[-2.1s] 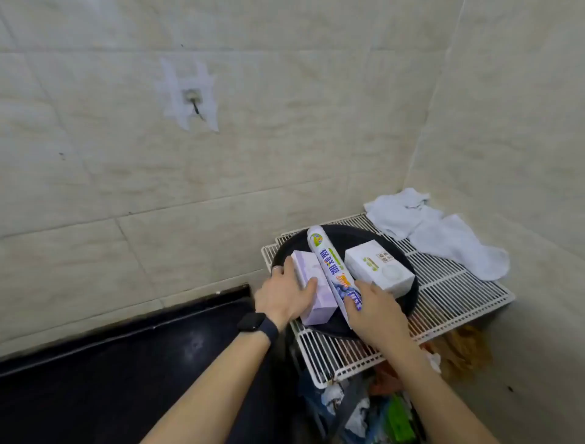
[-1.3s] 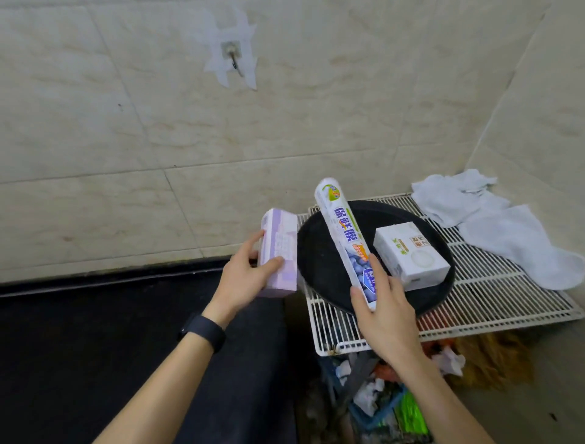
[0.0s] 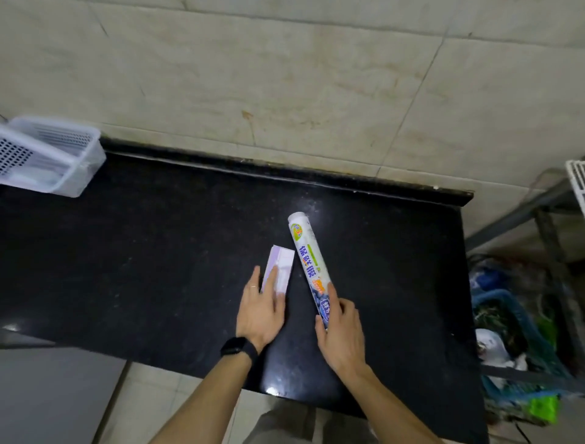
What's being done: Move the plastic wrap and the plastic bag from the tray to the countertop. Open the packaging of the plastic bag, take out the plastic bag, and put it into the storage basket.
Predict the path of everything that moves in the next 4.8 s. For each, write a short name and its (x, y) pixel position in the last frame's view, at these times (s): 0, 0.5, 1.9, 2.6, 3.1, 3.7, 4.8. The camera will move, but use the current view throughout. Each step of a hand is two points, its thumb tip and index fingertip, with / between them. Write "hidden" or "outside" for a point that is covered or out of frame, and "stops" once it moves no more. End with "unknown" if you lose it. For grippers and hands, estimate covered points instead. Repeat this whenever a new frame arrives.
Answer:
lavender cardboard box: (276, 277) (271, 276) (276, 272) (276, 272) (276, 272) (276, 272) (302, 306)
white rectangular tissue pack: hidden hidden outside outside (386, 296) (352, 271) (409, 319)
left hand: (280, 294)/(272, 267) (287, 310)/(281, 274) outside (529, 251)/(513, 227) (290, 297)/(274, 273) (284, 291)/(273, 261) (324, 329)/(313, 292)
right hand: (317, 319)/(333, 287) (308, 332)/(315, 294) outside outside (368, 311)/(387, 275) (345, 302)/(365, 269) (326, 304)/(325, 287)

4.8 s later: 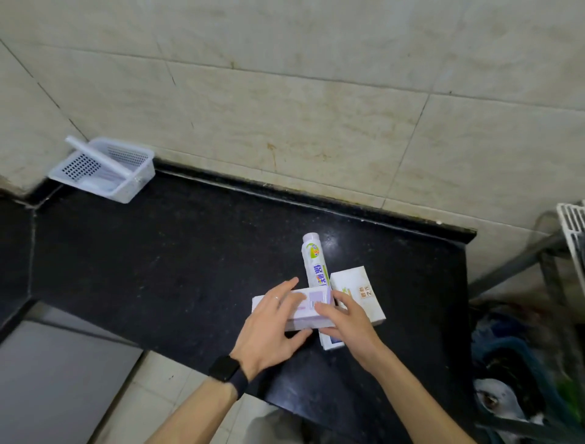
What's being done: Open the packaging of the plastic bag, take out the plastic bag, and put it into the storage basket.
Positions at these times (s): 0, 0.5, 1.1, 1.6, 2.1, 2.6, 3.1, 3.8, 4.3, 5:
lavender cardboard box: (294, 308) (291, 308) (307, 308) (305, 302) (305, 304) (307, 293) (294, 295) (289, 270) (269, 268) (264, 272)
left hand: (310, 329)/(305, 294) (319, 320)/(320, 282) (319, 327)/(309, 291) (318, 322)/(303, 286) (313, 324)/(306, 285) (307, 311)/(308, 277) (310, 309)/(291, 251) (295, 289)/(290, 258) (301, 284)/(296, 252) (288, 285)/(280, 252)
right hand: (314, 307)/(317, 294) (316, 310)/(323, 283) (356, 296)/(346, 293) (333, 296)/(320, 308) (321, 294)/(316, 298) (323, 283)/(315, 288) (318, 292)/(320, 281) (317, 280)/(319, 263) (297, 276)/(305, 262) (305, 269)/(305, 271)

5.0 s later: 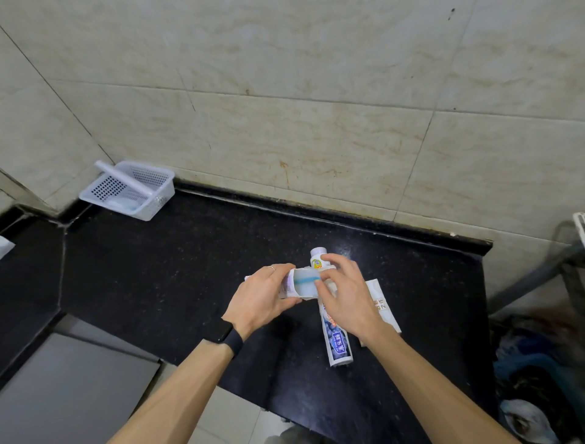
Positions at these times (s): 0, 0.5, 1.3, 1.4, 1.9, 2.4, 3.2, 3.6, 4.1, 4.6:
lavender cardboard box: (279, 285) (280, 282) (263, 292) (256, 297) (253, 312) stops
bundle of blue-striped zip bags: (310, 281) (321, 285) (320, 290) (322, 288) (315, 289) (226, 279) (104, 233) (134, 192) (139, 210) (129, 205)
left hand: (302, 296)/(294, 264) (313, 296)/(307, 264) (292, 300)/(288, 270) (284, 303)/(278, 275) (272, 291)/(265, 274) (194, 277)/(194, 264) (75, 214)/(77, 204) (102, 229)/(95, 223) (112, 239)/(102, 228) (112, 238)/(104, 228)
right hand: (318, 281)/(318, 283) (316, 290)/(324, 267) (337, 290)/(335, 282) (343, 293)/(341, 286) (334, 295)/(332, 288) (239, 278)/(236, 273) (98, 228)/(90, 224) (128, 188)/(132, 185) (134, 202)/(141, 203) (126, 196)/(132, 195)

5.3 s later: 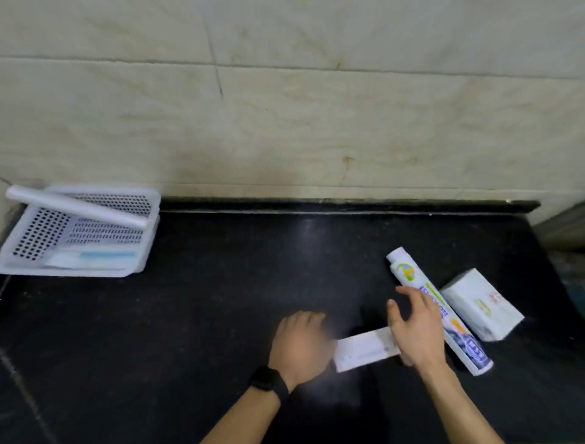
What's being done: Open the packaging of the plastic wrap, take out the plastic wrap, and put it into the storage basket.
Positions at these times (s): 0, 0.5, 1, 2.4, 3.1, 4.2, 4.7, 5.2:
lavender cardboard box: (366, 349) (370, 342) (243, 326) (96, 366) stops
printed plastic wrap sleeve: (440, 311) (433, 303) (339, 325) (130, 351) (186, 337) (169, 330) stops
thick roll of plastic wrap: hidden hidden hidden (68, 292) (93, 303) (91, 234) (87, 215) (106, 213)
left hand: (335, 339)/(322, 310) (367, 357)/(363, 329) (244, 349)/(234, 319) outside/(4, 294) outside outside (32, 259)/(2, 242) (34, 256)/outside
right hand: (392, 306)/(397, 293) (437, 323)/(448, 301) (342, 348)/(342, 323) (99, 391)/(105, 354) (152, 361)/(177, 331) (80, 266)/(87, 235) (87, 234)/(90, 209) (100, 227)/(110, 208)

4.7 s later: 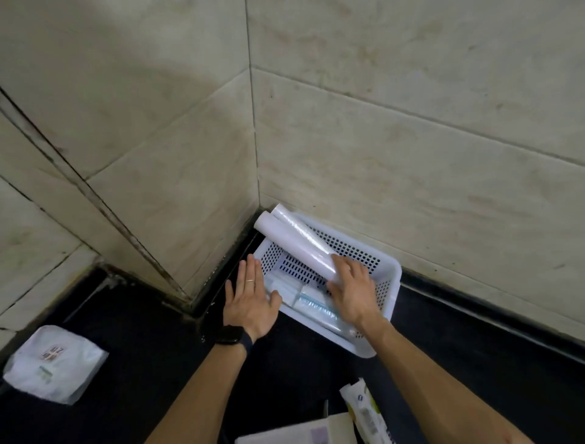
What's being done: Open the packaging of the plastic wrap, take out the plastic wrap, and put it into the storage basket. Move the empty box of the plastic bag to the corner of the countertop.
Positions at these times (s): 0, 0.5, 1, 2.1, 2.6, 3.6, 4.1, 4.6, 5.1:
white rectangular tissue pack: outside outside outside outside outside outside (145, 382) (141, 367) (139, 366)
thick roll of plastic wrap: (302, 247) (312, 249) (311, 254) (324, 257) stops
left hand: (273, 287)/(253, 258) (277, 286)/(253, 260) (281, 286)/(261, 260) outside outside outside outside outside (84, 384)/(70, 352)
right hand: (327, 281)/(334, 255) (333, 275)/(341, 256) (362, 290)/(364, 262) outside outside outside (152, 406)/(163, 353) (144, 413)/(155, 352) (152, 402)/(144, 346)

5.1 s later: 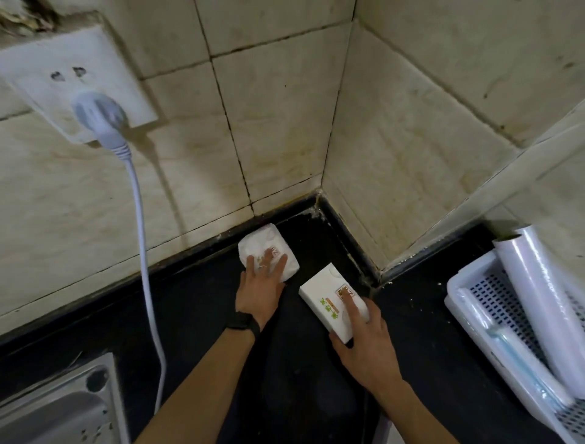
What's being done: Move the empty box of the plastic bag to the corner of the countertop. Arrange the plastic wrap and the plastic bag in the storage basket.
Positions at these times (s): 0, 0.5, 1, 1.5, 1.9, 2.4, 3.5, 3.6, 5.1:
white rectangular tissue pack: (334, 301) (317, 222) (317, 224) (330, 247) stops
bundle of blue-striped zip bags: (530, 368) (530, 368) (530, 368) (530, 368) (530, 368) (530, 368) (509, 357) (508, 356) (476, 315)
crumpled white tissue pack: (268, 253) (255, 248) (249, 249) (312, 216) stops
bundle of clear plastic bags: (477, 312) (477, 312) (477, 312) (477, 312) (477, 312) (477, 312) (487, 324) (483, 324) (479, 290)
left hand: (281, 282)/(281, 253) (255, 269)/(262, 245) (249, 271)/(253, 246) (303, 243)/(321, 221) (326, 249)/(332, 223) (398, 327)/(412, 299) (478, 325)/(488, 312) (474, 315)/(483, 309) (466, 289)/(466, 282)
right hand: (330, 335)/(348, 290) (310, 250)/(332, 220) (318, 262)/(325, 228) (342, 315)/(353, 292) (358, 337)/(385, 306) (426, 364)/(420, 344) (539, 389)/(542, 376) (542, 388)/(542, 378) (502, 325)/(503, 318)

